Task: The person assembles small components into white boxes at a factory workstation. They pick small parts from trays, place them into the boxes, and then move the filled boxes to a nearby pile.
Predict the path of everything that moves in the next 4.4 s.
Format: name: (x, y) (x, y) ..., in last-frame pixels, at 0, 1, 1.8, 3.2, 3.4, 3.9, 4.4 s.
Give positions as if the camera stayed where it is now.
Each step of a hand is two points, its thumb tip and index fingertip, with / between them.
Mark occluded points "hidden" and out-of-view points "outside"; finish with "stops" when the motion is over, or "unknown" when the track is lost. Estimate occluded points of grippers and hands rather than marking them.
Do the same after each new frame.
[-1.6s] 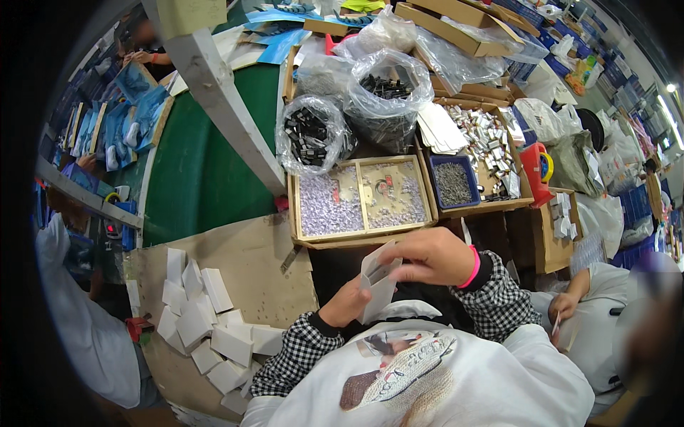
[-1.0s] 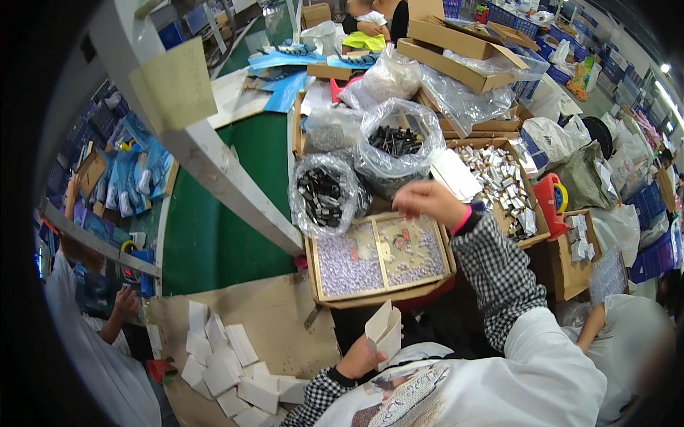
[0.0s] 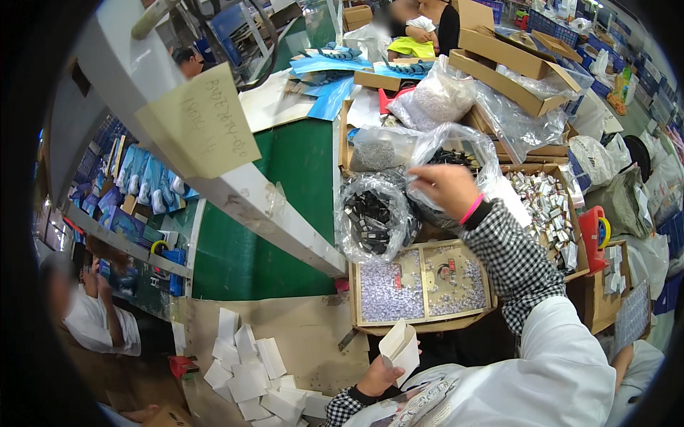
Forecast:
small white cardboard box: (397, 356) (379, 357) (412, 381) (416, 372) (413, 370) (398, 367) (388, 368)
small black plastic parts: (411, 177) (381, 227) (417, 379) hidden hidden hidden hidden
right hand: (415, 186)/(414, 176) (380, 230)/(383, 227) (422, 366)/(421, 338) (451, 293)/(450, 289) (436, 286)/(434, 282) (436, 279)/(436, 279) (407, 281)/(406, 278)

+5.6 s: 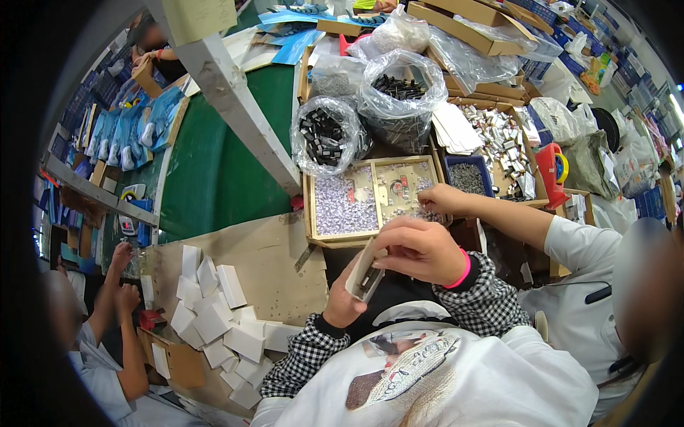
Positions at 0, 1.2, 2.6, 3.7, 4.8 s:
small white cardboard box: (366, 272) (359, 299) (369, 290) (389, 286) (393, 292)
left hand: (361, 312)/(372, 245) (322, 300)/(377, 271) (336, 297)/(385, 270) (353, 270)/(398, 259) (375, 271)/(378, 267)
right hand: (384, 266)/(376, 248) (370, 296)/(359, 276) (462, 189)/(464, 189) (405, 273)/(401, 254) (402, 270)/(396, 261)

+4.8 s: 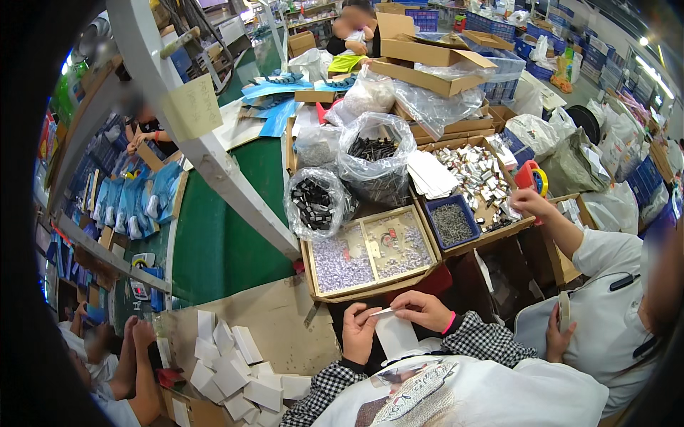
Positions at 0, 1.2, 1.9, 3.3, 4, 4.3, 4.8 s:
left hand: (376, 317)/(378, 313) (417, 335)/(384, 297) (397, 339)/(397, 323) (385, 326)/(383, 317) (392, 314)/(389, 305) stops
right hand: (399, 313)/(393, 305) (408, 318)/(400, 311) (415, 325)/(405, 311) (507, 245)/(503, 244) (546, 203)/(547, 208) (556, 203)/(554, 204) (557, 213)/(554, 210)

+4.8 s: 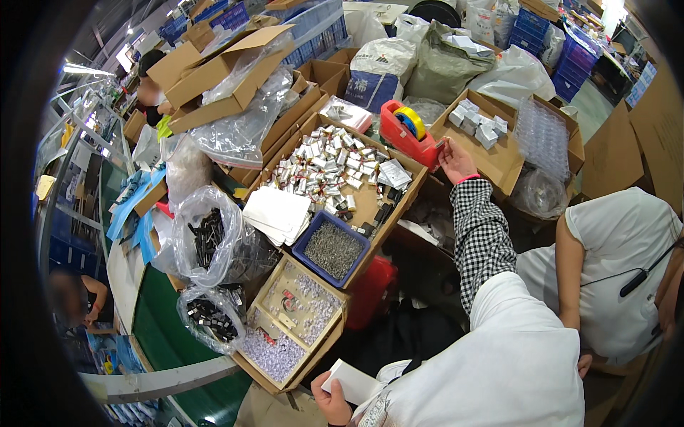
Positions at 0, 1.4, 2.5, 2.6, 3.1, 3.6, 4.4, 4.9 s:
small white cardboard box: hidden (278, 215) (278, 215) (278, 215) (278, 215) (273, 213) (295, 338) (320, 416)
piece of clear tape: (439, 145) (338, 366) hidden hidden hidden hidden hidden hidden
left hand: (338, 381)/(331, 371) (344, 388)/(330, 379) (343, 382)/(333, 378) (333, 383)/(322, 380) outside outside (288, 397)/(278, 361) outside/(322, 378)
right hand: (452, 139)/(447, 138) (340, 369)/(333, 349) (358, 387)/(354, 376) (355, 385)/(345, 369) (340, 373)/(337, 369) (282, 227)/(286, 217) (324, 321)/(322, 324) (333, 408)/(313, 401)

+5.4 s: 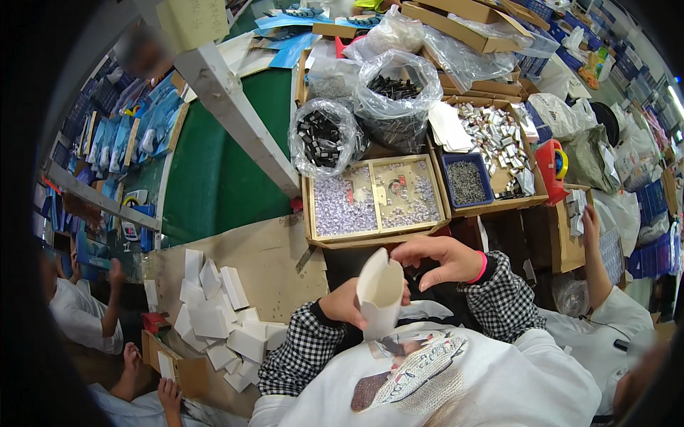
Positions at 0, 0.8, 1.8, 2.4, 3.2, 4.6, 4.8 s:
small white cardboard box: (381, 295) (398, 264) (400, 283) (404, 286) (404, 259) (395, 287) (394, 287)
left hand: (367, 330)/(403, 283) (391, 267)/(384, 248) (380, 278)/(377, 264) (382, 273)/(386, 259) (412, 278)/(380, 229) (389, 277)/(378, 257) (388, 275)/(380, 256)
right hand: (417, 291)/(398, 261) (418, 258)/(408, 237) (418, 261)/(410, 251) (423, 264)/(413, 254) (411, 246)/(403, 229) (407, 268)/(403, 252) (408, 267)/(403, 254)

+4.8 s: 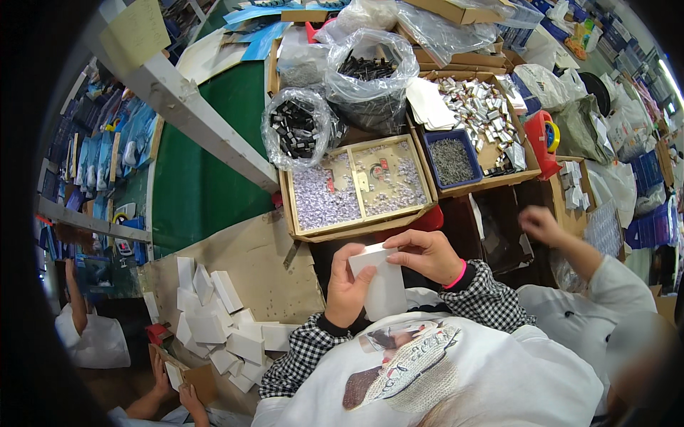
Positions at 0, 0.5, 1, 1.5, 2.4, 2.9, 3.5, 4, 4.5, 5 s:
small white cardboard box: (379, 281) (379, 278) (383, 282) (379, 272) (391, 260) (391, 262) (384, 254) (373, 261) stops
piece of clear tape: hidden hidden hidden hidden hidden (553, 170) (537, 179) (407, 225) (379, 251) hidden
left hand: (373, 268)/(362, 249) (369, 265)/(365, 251) (369, 264)/(370, 252) (356, 253)/(359, 242) (373, 235)/(374, 228) (374, 237)/(376, 229) (370, 240)/(364, 222) (367, 256)/(359, 238) (372, 267)/(364, 243) (368, 266)/(361, 245)
right hand: (393, 258)/(387, 245) (389, 252)/(382, 239) (387, 250)/(378, 245) (474, 185)/(466, 186) (556, 160)/(553, 162) (558, 174)/(556, 172) (542, 180)/(540, 177) (418, 227)/(413, 216) (387, 247)/(391, 240) (369, 256)/(372, 247)

